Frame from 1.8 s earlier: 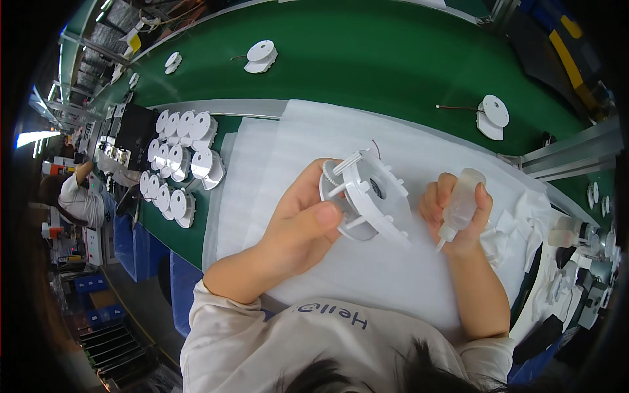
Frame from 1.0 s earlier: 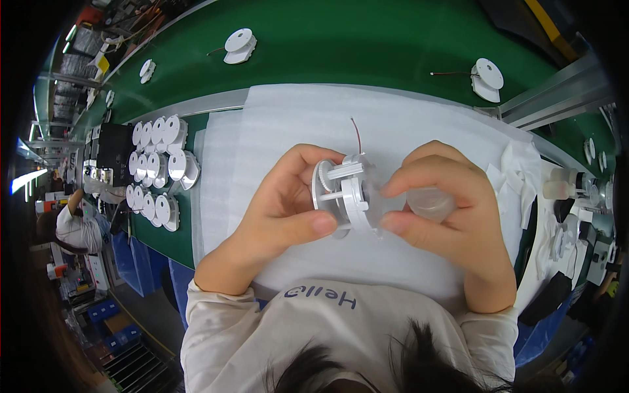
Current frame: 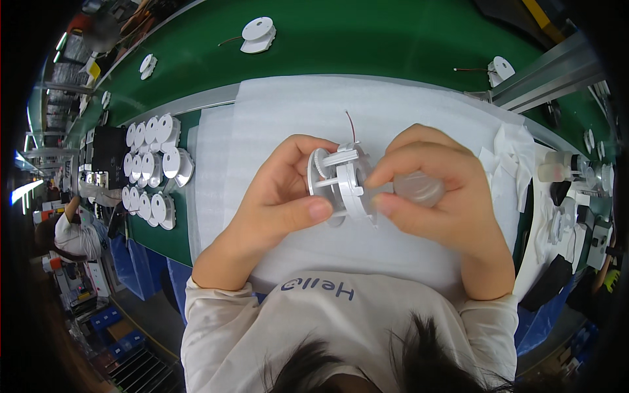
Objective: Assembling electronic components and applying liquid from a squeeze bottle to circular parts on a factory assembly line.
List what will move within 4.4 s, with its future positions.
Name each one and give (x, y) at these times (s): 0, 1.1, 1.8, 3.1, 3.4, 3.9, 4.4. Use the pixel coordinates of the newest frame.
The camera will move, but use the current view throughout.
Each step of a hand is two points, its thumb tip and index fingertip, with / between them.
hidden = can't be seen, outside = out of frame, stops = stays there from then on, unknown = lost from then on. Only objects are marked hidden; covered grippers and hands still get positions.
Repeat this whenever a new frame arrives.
translucent squeeze bottle: (417, 188) (447, 95) (427, 122) (432, 124) (443, 113) (443, 107) (440, 106)
white circular part with wire: (341, 184) (336, 92) (320, 29) (238, 58) (234, 59) (240, 60) (242, 60)
left hand: (333, 206)/(338, 146) (342, 95)/(306, 73) (325, 16)/(291, 19) (260, 68)/(223, 53) (277, 68)/(231, 47) (283, 64)/(244, 42) (284, 63)/(249, 39)
right hand: (388, 200)/(390, 184) (450, 55)/(445, 51) (445, 97)/(417, 86) (434, 99)/(416, 101) (450, 94)/(427, 99) (450, 87)/(429, 94) (448, 83)/(426, 90)

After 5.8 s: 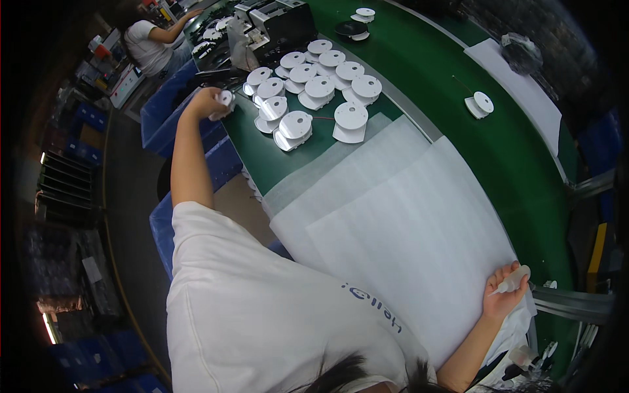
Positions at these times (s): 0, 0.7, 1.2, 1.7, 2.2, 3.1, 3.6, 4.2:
translucent squeeze bottle: (513, 280) (511, 281) (510, 281) (509, 280) (509, 279) (505, 276) (503, 277) (511, 358)
white circular part with wire: (479, 104) (479, 104) (479, 104) (479, 104) (479, 104) (479, 104) (521, 180) (487, 259)
left hand: (225, 112)/(223, 99) (262, 111)/(243, 101) (301, 114)/(272, 97) (370, 132)/(346, 108) (357, 130)/(341, 103) (447, 133)/(451, 98) (538, 189)/(530, 169) (475, 258)/(492, 278)
right hand: (526, 275)/(517, 266) (525, 275)/(515, 266) (524, 274)/(514, 266) (524, 274)/(514, 265) (524, 274)/(514, 264) (519, 275)/(510, 265) (515, 275)/(505, 264) (495, 349)/(526, 351)

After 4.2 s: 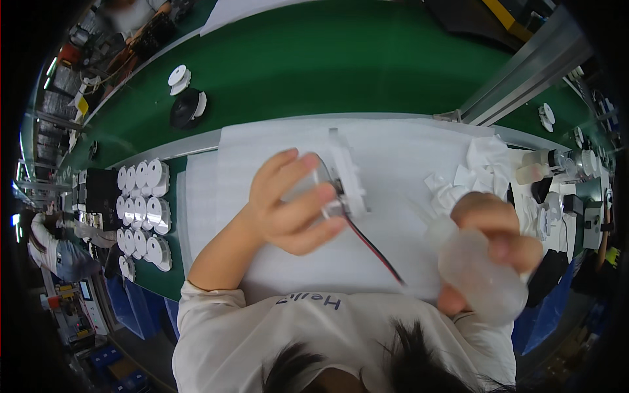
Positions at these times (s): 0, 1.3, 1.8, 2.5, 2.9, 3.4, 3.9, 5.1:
translucent squeeze bottle: (476, 271) (432, 291) (420, 294) (415, 291) (415, 287) (426, 283) (407, 157) (475, 224)
white circular part with wire: (341, 179) (342, 192) (339, 187) (327, 182) (316, 173) (313, 169) (398, 64) (409, 73)
white circular part with wire: (179, 79) (179, 79) (179, 79) (179, 79) (179, 79) (179, 79) (179, 79) (328, 150)
left hand: (327, 195)/(339, 209) (337, 214)/(346, 238) (339, 213)/(333, 204) (337, 235)/(304, 150) (302, 203)/(302, 142) (291, 192)/(300, 140) (409, 74)/(375, 49) (315, 169)/(288, 126)
right hand: (433, 280)/(496, 237) (391, 324)/(444, 276) (381, 307)/(426, 287) (380, 302)/(427, 288) (379, 297)/(423, 283) (383, 297)/(430, 268) (431, 135)/(396, 152) (472, 245)/(476, 181)

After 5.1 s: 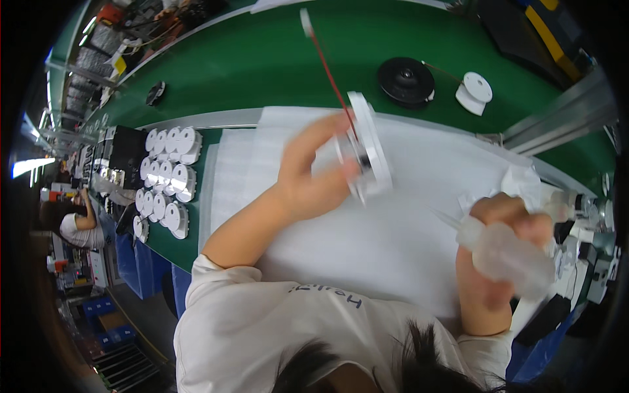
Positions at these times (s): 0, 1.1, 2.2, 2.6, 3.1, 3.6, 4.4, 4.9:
translucent squeeze bottle: (506, 255) (463, 301) (443, 314) (443, 307) (444, 303) (457, 186) (454, 156) (456, 158)
white circular part with wire: (364, 147) (405, 197) (391, 174) (388, 177) (380, 162) (357, 66) (320, 98) (320, 98)
left hand: (360, 167)/(343, 119) (376, 244)/(391, 206) (386, 220)/(370, 148) (388, 233)/(374, 150) (372, 231)/(359, 135) (391, 85)/(353, 52) (147, 223)/(136, 226) (152, 230)/(146, 235)
right hand: (501, 276)/(515, 213) (417, 335)/(476, 287) (403, 323)/(456, 316) (405, 315)/(457, 307) (405, 309)/(456, 301) (482, 190)/(460, 171) (475, 142)/(448, 138) (476, 147)/(451, 143)

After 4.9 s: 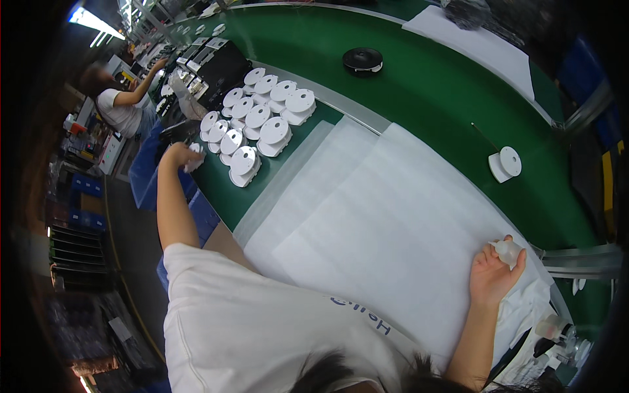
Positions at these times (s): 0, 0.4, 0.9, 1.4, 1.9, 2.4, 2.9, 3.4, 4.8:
translucent squeeze bottle: (507, 251) (506, 250) (507, 248) (506, 249) (507, 250) (503, 248) (523, 338) (481, 350) (463, 355)
white circular part with wire: (194, 156) (188, 140) (188, 142) (180, 149) (252, 156) (352, 181) (478, 246) (460, 264) (463, 251)
left hand: (198, 156)/(188, 156) (185, 147)/(176, 140) (180, 140)/(173, 135) (170, 141)/(166, 142) (240, 141)/(245, 140) (340, 195)/(337, 165) (438, 249)/(462, 235) (433, 272)/(439, 287) (433, 286)/(467, 225)
right hand: (525, 250)/(510, 238) (524, 247)/(509, 235) (525, 246)/(509, 233) (525, 247)/(509, 233) (525, 249)/(511, 235) (523, 249)/(507, 237) (509, 352)/(540, 322) (443, 365)/(495, 346) (433, 356)/(473, 361)

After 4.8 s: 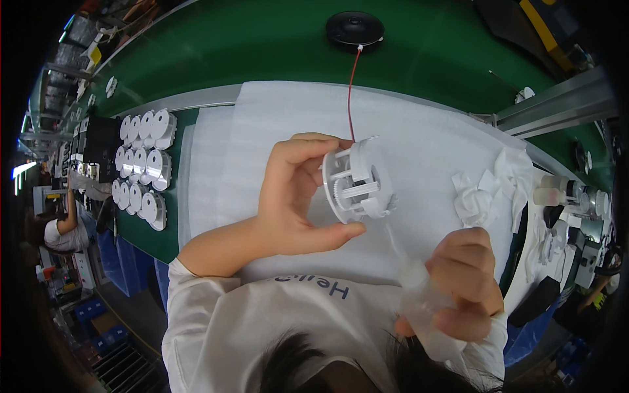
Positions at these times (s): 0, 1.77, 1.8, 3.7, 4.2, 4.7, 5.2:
translucent squeeze bottle: (429, 309) (445, 161) (438, 155) (412, 120) (399, 120) (422, 130) (426, 125)
white circular part with wire: (358, 181) (286, 54) (281, 51) (416, 61) stops
left hand: (358, 231)/(341, 147) (297, 61)/(268, 38) (296, 55)/(268, 33) unknown
right hand: (391, 318)/(441, 319) (460, 165)/(437, 152) (450, 155)/(429, 146) (413, 110)/(397, 114) (404, 107)/(389, 110) (443, 115)/(421, 115) (448, 112)/(422, 110)

